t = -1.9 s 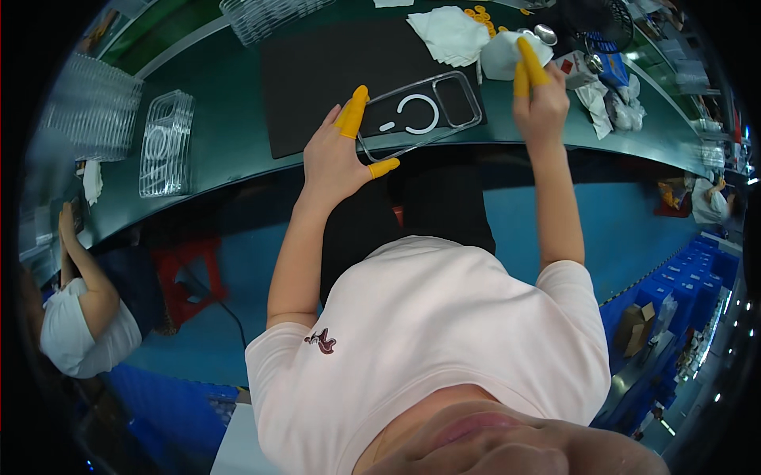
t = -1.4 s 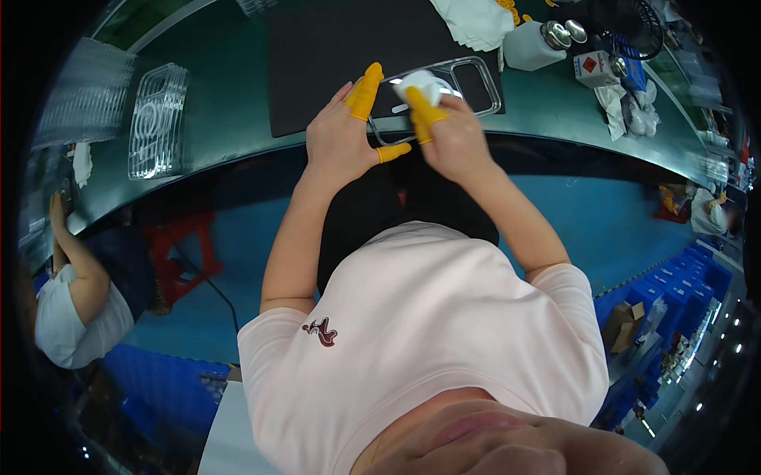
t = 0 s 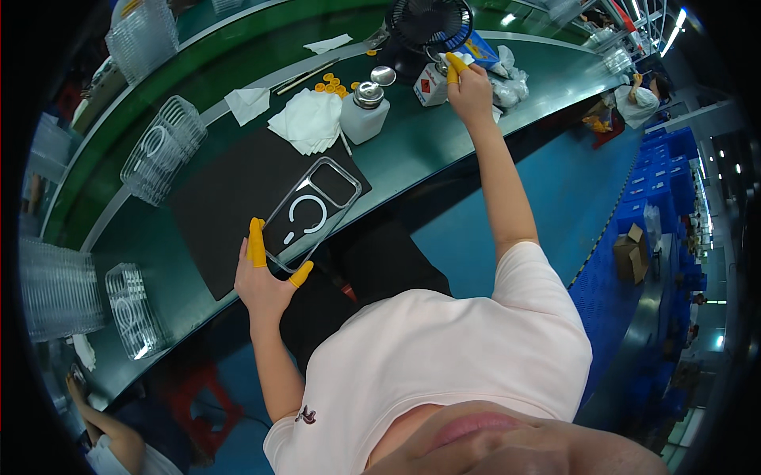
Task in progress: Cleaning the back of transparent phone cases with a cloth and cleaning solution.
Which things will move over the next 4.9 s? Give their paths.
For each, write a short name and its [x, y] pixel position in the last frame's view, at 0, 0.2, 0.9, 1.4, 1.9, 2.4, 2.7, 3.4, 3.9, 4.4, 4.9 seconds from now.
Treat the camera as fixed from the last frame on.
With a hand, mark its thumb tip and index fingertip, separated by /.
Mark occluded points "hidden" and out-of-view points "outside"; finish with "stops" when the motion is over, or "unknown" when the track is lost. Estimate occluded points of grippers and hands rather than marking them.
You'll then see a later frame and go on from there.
clear phone case with white ring: [309, 214] [314, 215] [326, 207] [326, 210] [329, 208] [328, 212] [329, 216] [332, 210] [325, 206] [328, 208] [329, 213]
white cleaning cloth: [455, 61] [464, 64] [307, 227] [339, 197] [306, 243] [329, 195] [318, 206] [318, 205] [332, 185] [304, 237] [340, 213]
left hand: [301, 266]/[259, 226] [308, 266]/[263, 224] [321, 256]/[280, 219] [318, 255]/[279, 220] [322, 258]/[279, 216] [320, 258]/[281, 219] [323, 261]/[284, 224] [327, 261]/[286, 220] [320, 253]/[278, 212] [320, 253]/[279, 210] [322, 257]/[279, 219]
right hand: [449, 75]/[454, 74] [450, 84]/[455, 82] [334, 256]/[329, 252] [357, 227]/[349, 222] [335, 264]/[317, 263] [345, 227]/[337, 218] [334, 232]/[326, 223] [338, 231]/[318, 219] [343, 219]/[342, 218] [330, 263]/[314, 255] [362, 228]/[348, 220]

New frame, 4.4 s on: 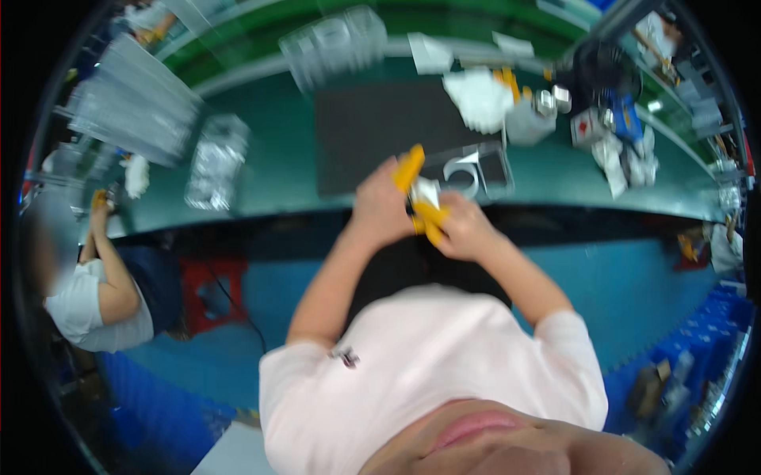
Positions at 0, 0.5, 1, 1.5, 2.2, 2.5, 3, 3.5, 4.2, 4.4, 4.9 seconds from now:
clear phone case with white ring: [460, 179] [458, 184] [456, 182] [460, 182] [438, 184] [442, 189] [445, 187] [444, 187] [203, 170] [209, 164] [212, 163]
white cleaning cloth: [424, 192] [467, 190] [478, 167] [512, 164] [549, 102] [493, 136] [404, 208] [470, 202] [530, 146] stops
left hand: [431, 214]/[417, 157] [430, 219]/[411, 164] [425, 217]/[405, 164] [425, 216]/[411, 162] [419, 228]/[393, 200] [427, 236]/[397, 193] [429, 224]/[396, 179] [429, 231]/[398, 182] [216, 195]/[175, 199] [223, 192]/[184, 194] [239, 163]/[184, 159]
right hand: [433, 227]/[425, 213] [478, 213]/[471, 199] [485, 199]/[489, 199] [530, 175]/[528, 157] [547, 115]/[547, 91] [490, 166]/[492, 156] [414, 246]/[405, 232] [480, 236]/[476, 227] [526, 165]/[531, 155] stops

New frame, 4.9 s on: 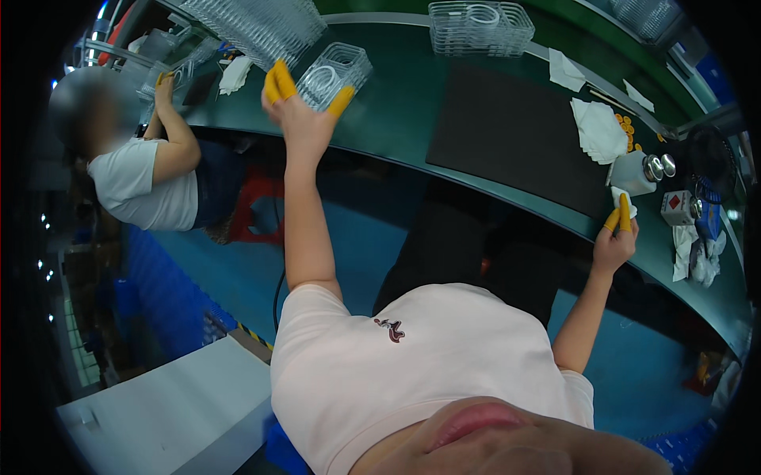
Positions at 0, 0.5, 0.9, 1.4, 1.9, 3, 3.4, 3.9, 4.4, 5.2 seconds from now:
clear phone case with white ring: [480, 17] [476, 12] [532, 179] [536, 171] [551, 200] [553, 204] stops
white cleaning cloth: [623, 201] [616, 202] [671, 188] [661, 162] [581, 186] [527, 209] [530, 194] [559, 206] [538, 190] [549, 198]
left hand: [352, 95]/[296, 71] [469, 36]/outside [505, 157]/[512, 145] [516, 213]/[511, 156] [515, 229]/[521, 162] [517, 229]/[518, 167] [518, 227]/[519, 166] [513, 227]/[520, 168] stops
right hand: [614, 214]/[620, 208] [608, 218]/[616, 203] [660, 204]/[671, 196] [645, 180]/[647, 183] [567, 212]/[573, 205] [525, 242]/[526, 231] [524, 226]/[524, 210] [556, 234]/[558, 222] [533, 224]/[534, 217] [545, 228]/[547, 218]

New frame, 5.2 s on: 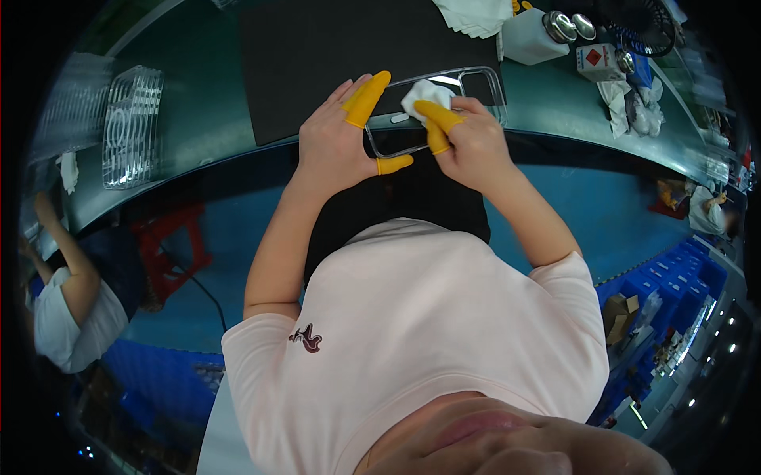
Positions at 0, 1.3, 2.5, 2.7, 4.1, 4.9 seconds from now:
clear phone case with white ring: [435, 108] [434, 110] [414, 103] [412, 105] [121, 123] [121, 125]
white cleaning cloth: [427, 100] [467, 103] [368, 119] [418, 104] [557, 66] [545, 73]
left hand: [398, 155]/[380, 86] [399, 153]/[376, 81] [388, 156]/[353, 106] [387, 158]/[354, 109] [149, 132]/[106, 152] [141, 146]/[105, 162]
right hand: [436, 137]/[434, 124] [467, 131]/[464, 116] [406, 145]/[405, 135] [428, 143]/[422, 127] [551, 79]/[560, 66] [534, 85]/[542, 73]

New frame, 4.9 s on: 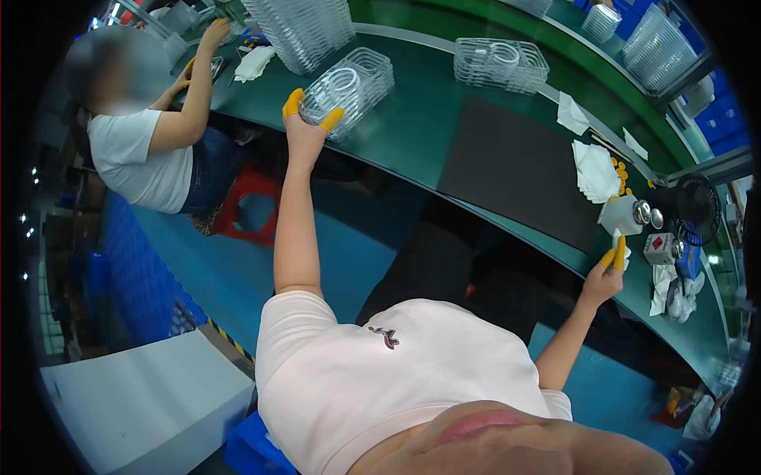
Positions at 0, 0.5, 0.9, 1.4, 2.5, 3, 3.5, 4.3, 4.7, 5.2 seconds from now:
clear phone case with white ring: [503, 55] [503, 55] [503, 55] [503, 59] [543, 202] [548, 211] [552, 226] stops
white cleaning cloth: [621, 247] [617, 248] [617, 248] [610, 246] [678, 250] [681, 255] [548, 214] [540, 236] [569, 241] [557, 231]
left hand: [342, 113]/[302, 93] [345, 106]/[307, 84] [357, 98]/[319, 68] [495, 73]/[494, 34] [500, 218]/[509, 167] [510, 229]/[520, 170] [512, 242]/[524, 187] [498, 240]/[514, 194] [501, 242]/[518, 194] [506, 244]/[522, 195]
right hand: [610, 254]/[618, 247] [608, 253]/[618, 246] [608, 256]/[618, 247] [598, 255]/[611, 242] [667, 254]/[669, 255] [668, 258]/[672, 256] [536, 246]/[541, 240] [537, 261]/[541, 256] [557, 260]/[559, 251] [541, 256]/[543, 252]

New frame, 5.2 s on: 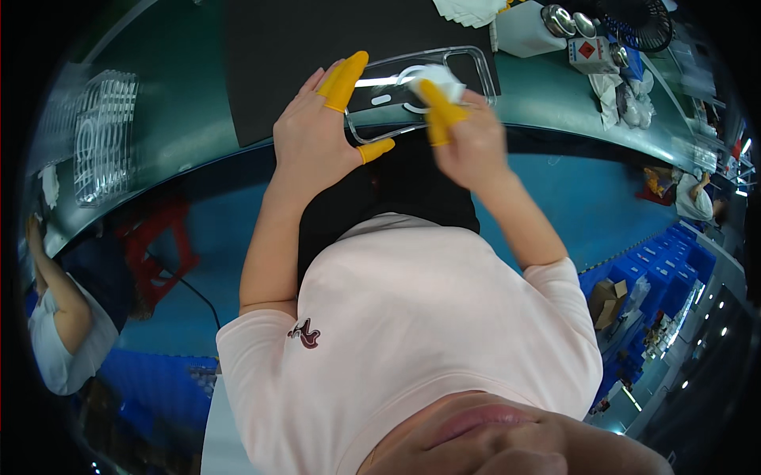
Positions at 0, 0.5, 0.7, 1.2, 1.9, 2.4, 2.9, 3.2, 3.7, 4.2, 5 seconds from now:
clear phone case with white ring: [420, 91] [421, 91] [415, 88] [405, 86] [402, 81] [399, 81] stops
white cleaning cloth: [436, 83] [382, 80] [501, 81] [548, 73] [548, 65] [536, 64] [558, 66] [579, 15] [559, 10] [552, 12] [517, 35]
left hand: [376, 134]/[357, 68] [378, 135]/[357, 64] [380, 134]/[357, 62] [363, 137]/[346, 62] [359, 133]/[342, 62] [353, 128]/[344, 57] [359, 129]/[339, 54] stops
right hand: [430, 125]/[430, 120] [409, 121]/[411, 114] [512, 100]/[515, 85] [532, 98]/[540, 88] [546, 85]/[544, 81] [570, 80]/[563, 65] [574, 74]/[570, 47] [549, 21]/[551, 15] [528, 27]/[533, 16] [520, 30]/[527, 13] [486, 67]/[498, 42]

